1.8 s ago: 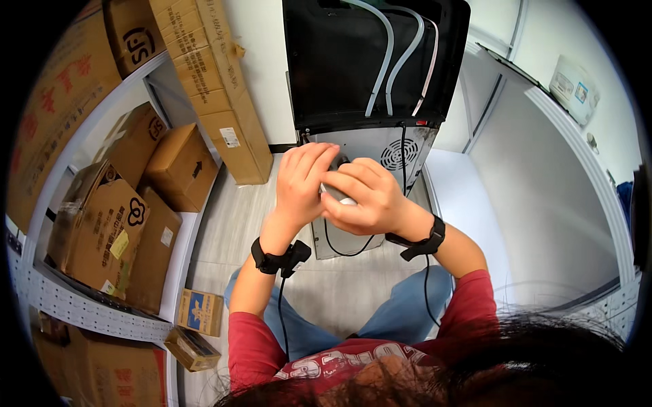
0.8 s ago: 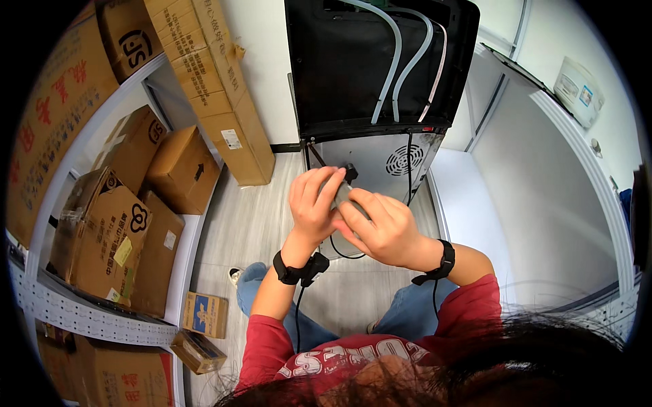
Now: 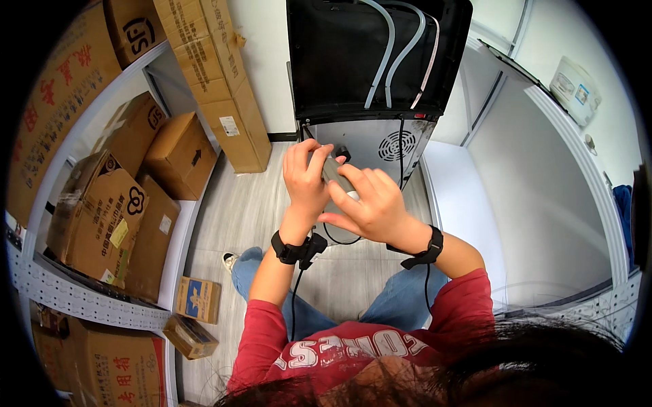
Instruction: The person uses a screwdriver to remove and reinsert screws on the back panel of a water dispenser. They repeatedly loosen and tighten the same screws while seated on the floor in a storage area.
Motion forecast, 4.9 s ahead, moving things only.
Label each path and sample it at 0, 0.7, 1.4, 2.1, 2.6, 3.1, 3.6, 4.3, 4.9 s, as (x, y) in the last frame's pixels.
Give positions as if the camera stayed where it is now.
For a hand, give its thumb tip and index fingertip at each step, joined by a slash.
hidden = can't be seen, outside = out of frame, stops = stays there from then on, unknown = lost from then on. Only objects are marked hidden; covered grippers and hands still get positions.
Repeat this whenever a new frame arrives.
screwdriver with grey and white handle: (334, 175) (339, 169) (338, 166) (337, 158) (344, 167) (346, 169) (348, 175) (380, 173) (350, 155)
left hand: (337, 160)/(330, 148) (325, 165)/(329, 139) (310, 134)/(297, 120) (330, 160)/(324, 134) (335, 167)/(339, 143) (340, 166)/(343, 147) (321, 151)/(310, 138) (313, 156)/(314, 152) (320, 162)/(325, 159)
right hand: (337, 202)/(331, 185) (341, 193)/(348, 176) (351, 196)/(349, 188) (341, 185)/(339, 172) (347, 186)/(350, 163) (347, 190)/(350, 166) (357, 193)/(367, 175) (389, 196)/(408, 184) (354, 179)/(369, 166)

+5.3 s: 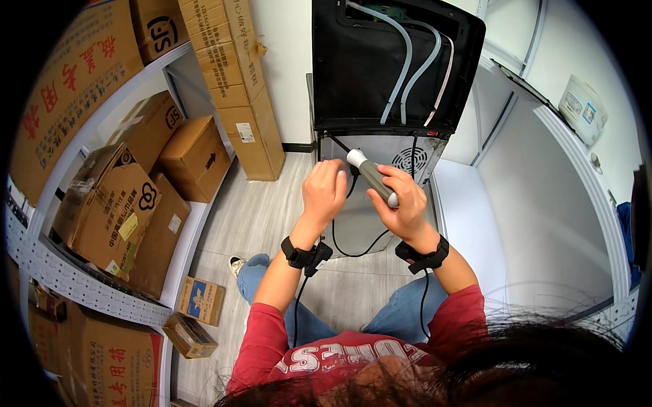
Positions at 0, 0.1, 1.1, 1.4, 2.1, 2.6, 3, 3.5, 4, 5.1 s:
screwdriver with grey and white handle: (365, 167) (365, 167) (362, 164) (353, 168) (355, 161) (360, 167) (363, 166) (364, 162) (366, 160) (341, 181)
left hand: (340, 173)/(342, 163) (344, 173)/(342, 155) (349, 170)/(358, 144) (344, 174)/(350, 153) (344, 175)/(350, 146) (345, 170)/(347, 149) (349, 172)/(347, 148) (349, 166)/(351, 145) (350, 163)/(352, 143) (327, 135)/(322, 134)
right hand: (367, 191)/(383, 178) (367, 192)/(384, 178) (363, 185)/(372, 172) (348, 207)/(350, 185) (353, 201)/(353, 178) (359, 201)/(367, 180) (370, 198)/(375, 185) (372, 193)/(379, 181) (373, 191)/(380, 178) (378, 188)/(372, 164)

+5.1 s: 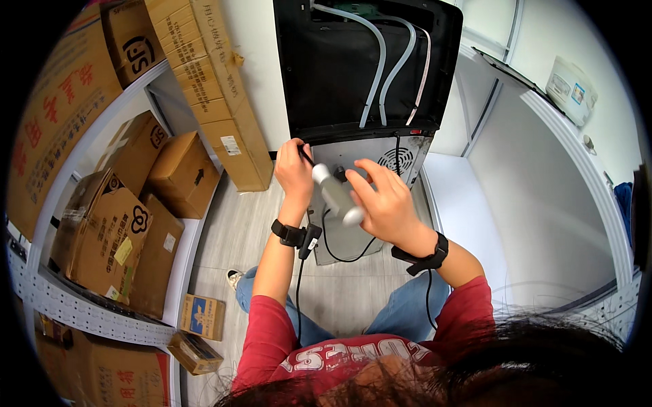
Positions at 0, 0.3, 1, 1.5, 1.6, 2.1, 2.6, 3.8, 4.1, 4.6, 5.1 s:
screwdriver with grey and white handle: (329, 185) (369, 293) (369, 293) (369, 293) (369, 293) (369, 293) (369, 293) (380, 295) (384, 288) (393, 263) (370, 245)
left hand: (306, 145)/(300, 144) (304, 150)/(292, 138) (325, 188)/(327, 184) (360, 239)/(360, 241) (363, 253)/(362, 255) (370, 275)/(369, 274) (359, 305)/(356, 301) (365, 310)/(366, 306) (366, 289)/(364, 289) (381, 256)/(385, 255) (343, 202)/(349, 202)
right hand: (360, 196)/(350, 173) (336, 212)/(340, 194) (373, 230)/(374, 226) (379, 278)/(382, 276) (377, 285)/(382, 285) (374, 306)/(373, 307) (372, 311)/(372, 314) (371, 301)/(374, 304) (374, 294)/(377, 296) (382, 269)/(386, 264) (359, 251)/(359, 235)

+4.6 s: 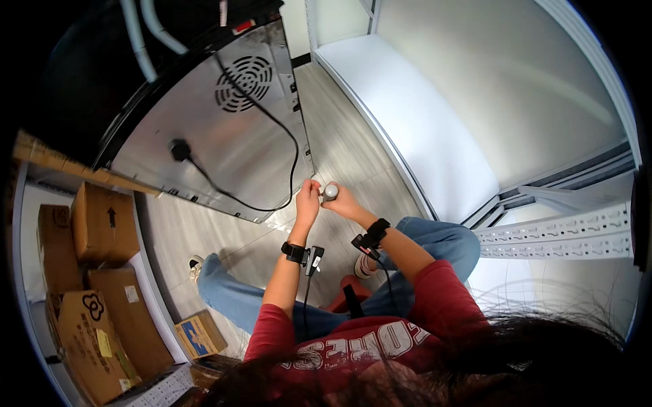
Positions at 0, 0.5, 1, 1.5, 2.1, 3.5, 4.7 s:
screwdriver with grey and white handle: (329, 192) (250, 229) (197, 230) (201, 194) (155, 203) (153, 205) (145, 234)
left hand: (313, 188)/(317, 185) (203, 179)/(211, 173) (166, 200)/(155, 163) (196, 178)/(182, 159) (156, 185)/(136, 168) (156, 184)/(137, 170) (146, 203)/(124, 180)
right hand: (321, 203)/(324, 194) (251, 233)/(238, 215) (208, 225)/(187, 215) (212, 227)/(196, 188) (177, 226)/(164, 208) (177, 227)/(161, 210) (170, 249)/(140, 241)

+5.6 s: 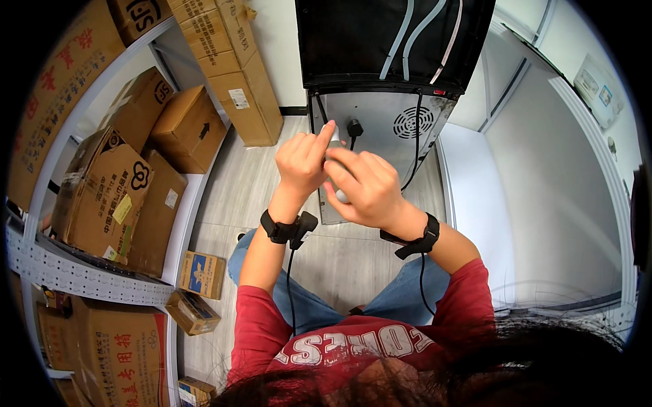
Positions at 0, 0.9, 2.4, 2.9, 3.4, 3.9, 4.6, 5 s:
screwdriver with grey and white handle: (335, 155) (342, 150) (358, 134) (355, 137) stops
left hand: (324, 145)/(330, 121) (331, 140)/(335, 118) (343, 136)/(350, 114) (344, 128)/(343, 111) (347, 129)/(343, 109) (343, 135)/(345, 112) (342, 137)/(347, 120) (341, 135)/(344, 117)
right hand: (325, 185)/(330, 165) (336, 188)/(343, 158) (361, 168)/(367, 143) (368, 165)/(371, 136) (355, 171)/(363, 143) (357, 170)/(347, 150) (352, 162)/(353, 137) (352, 165)/(354, 140)

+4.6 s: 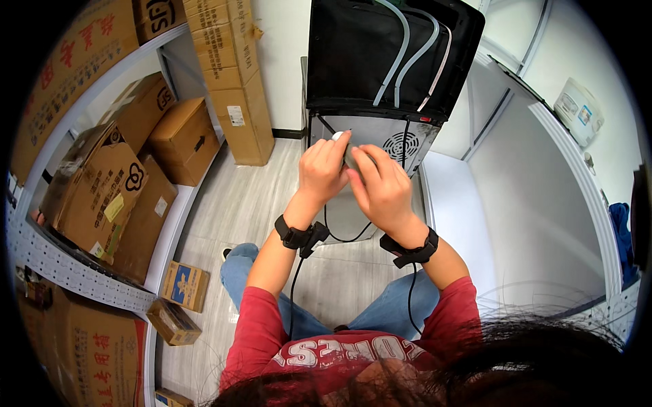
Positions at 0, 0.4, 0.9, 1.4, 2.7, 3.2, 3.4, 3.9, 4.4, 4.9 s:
right hand: (348, 175)/(352, 151) (348, 177)/(352, 155) (348, 181)/(356, 159) (353, 181)/(360, 159) (352, 180)/(352, 158) (345, 178)/(353, 153) (342, 181)/(350, 156) (347, 178)/(346, 161) (332, 190)/(351, 156) (337, 184)/(346, 162)

